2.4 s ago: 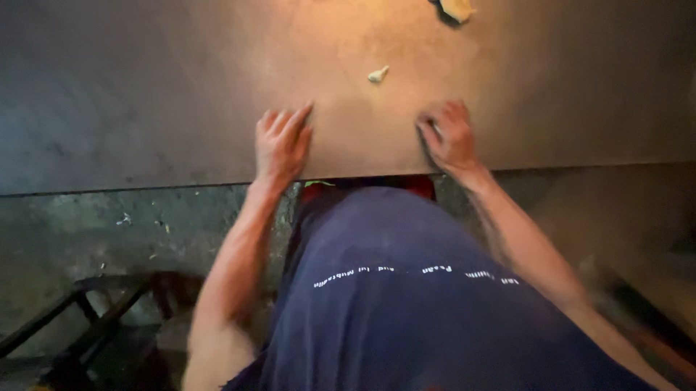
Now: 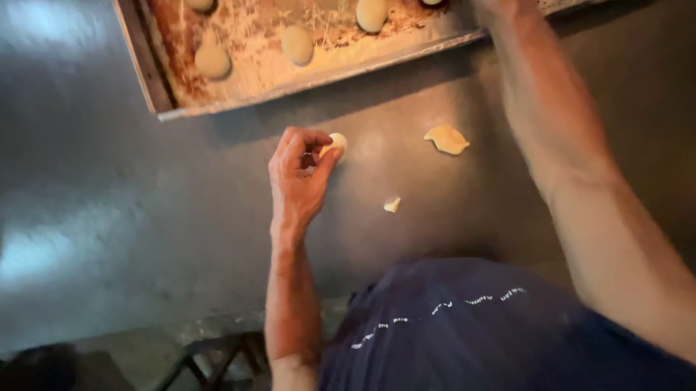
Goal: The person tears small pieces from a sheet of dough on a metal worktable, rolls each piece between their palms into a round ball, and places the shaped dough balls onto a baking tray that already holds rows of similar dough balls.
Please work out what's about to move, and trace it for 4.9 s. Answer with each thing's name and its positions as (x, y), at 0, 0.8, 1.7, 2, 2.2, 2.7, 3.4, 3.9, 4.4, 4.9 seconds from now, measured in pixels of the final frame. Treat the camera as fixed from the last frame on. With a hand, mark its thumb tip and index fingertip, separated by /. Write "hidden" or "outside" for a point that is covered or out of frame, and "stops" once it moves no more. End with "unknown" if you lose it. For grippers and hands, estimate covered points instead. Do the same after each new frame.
small dough scrap: (391, 204) (391, 204) (391, 204) (391, 204) (391, 204) (391, 204) (391, 204) (391, 204) (391, 204) (378, 218)
round dough ball: (334, 146) hidden outside outside outside hidden hidden hidden hidden hidden
clump of cut dough pieces: hidden hidden hidden hidden hidden (673, 46) (509, 163) (515, 160) (497, 157) (516, 155)
pale dough lump: hidden hidden hidden hidden hidden hidden hidden (337, 185) (317, 205) (361, 207)
left hand: (338, 149)/(327, 143) (354, 215)/(346, 200) (483, 207)/(472, 176) (469, 209)/(460, 182) (464, 214)/(454, 188) (484, 185)/(472, 162) (375, 137)/(368, 132) (347, 185)/(347, 177) (301, 193)/(313, 189) (371, 195)/(359, 176)

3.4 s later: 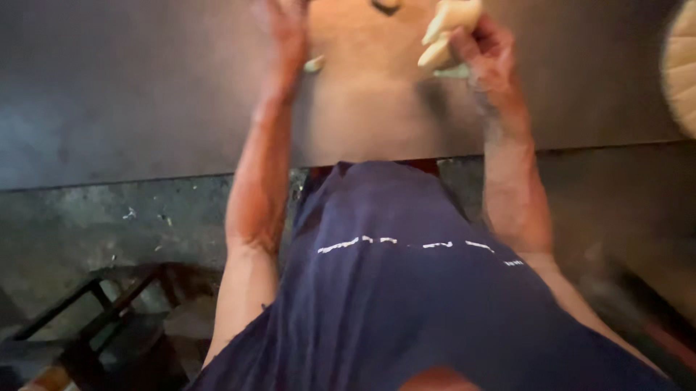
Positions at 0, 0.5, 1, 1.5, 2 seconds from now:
small dough scrap: (314, 64) (314, 64) (314, 64) (300, 82) (314, 101)
pale dough lump: hidden (259, 44) (236, 75) (287, 84) (293, 52)
left hand: outside (270, 45)/(272, 37) (216, 52)/(233, 52) (299, 66)/(288, 43) (306, 29)/(303, 29)
right hand: (455, 31)/(444, 19) (486, 1)/(473, 1) (451, 0)/(432, 7) (318, 81)/(315, 69) (323, 89)/(323, 88)

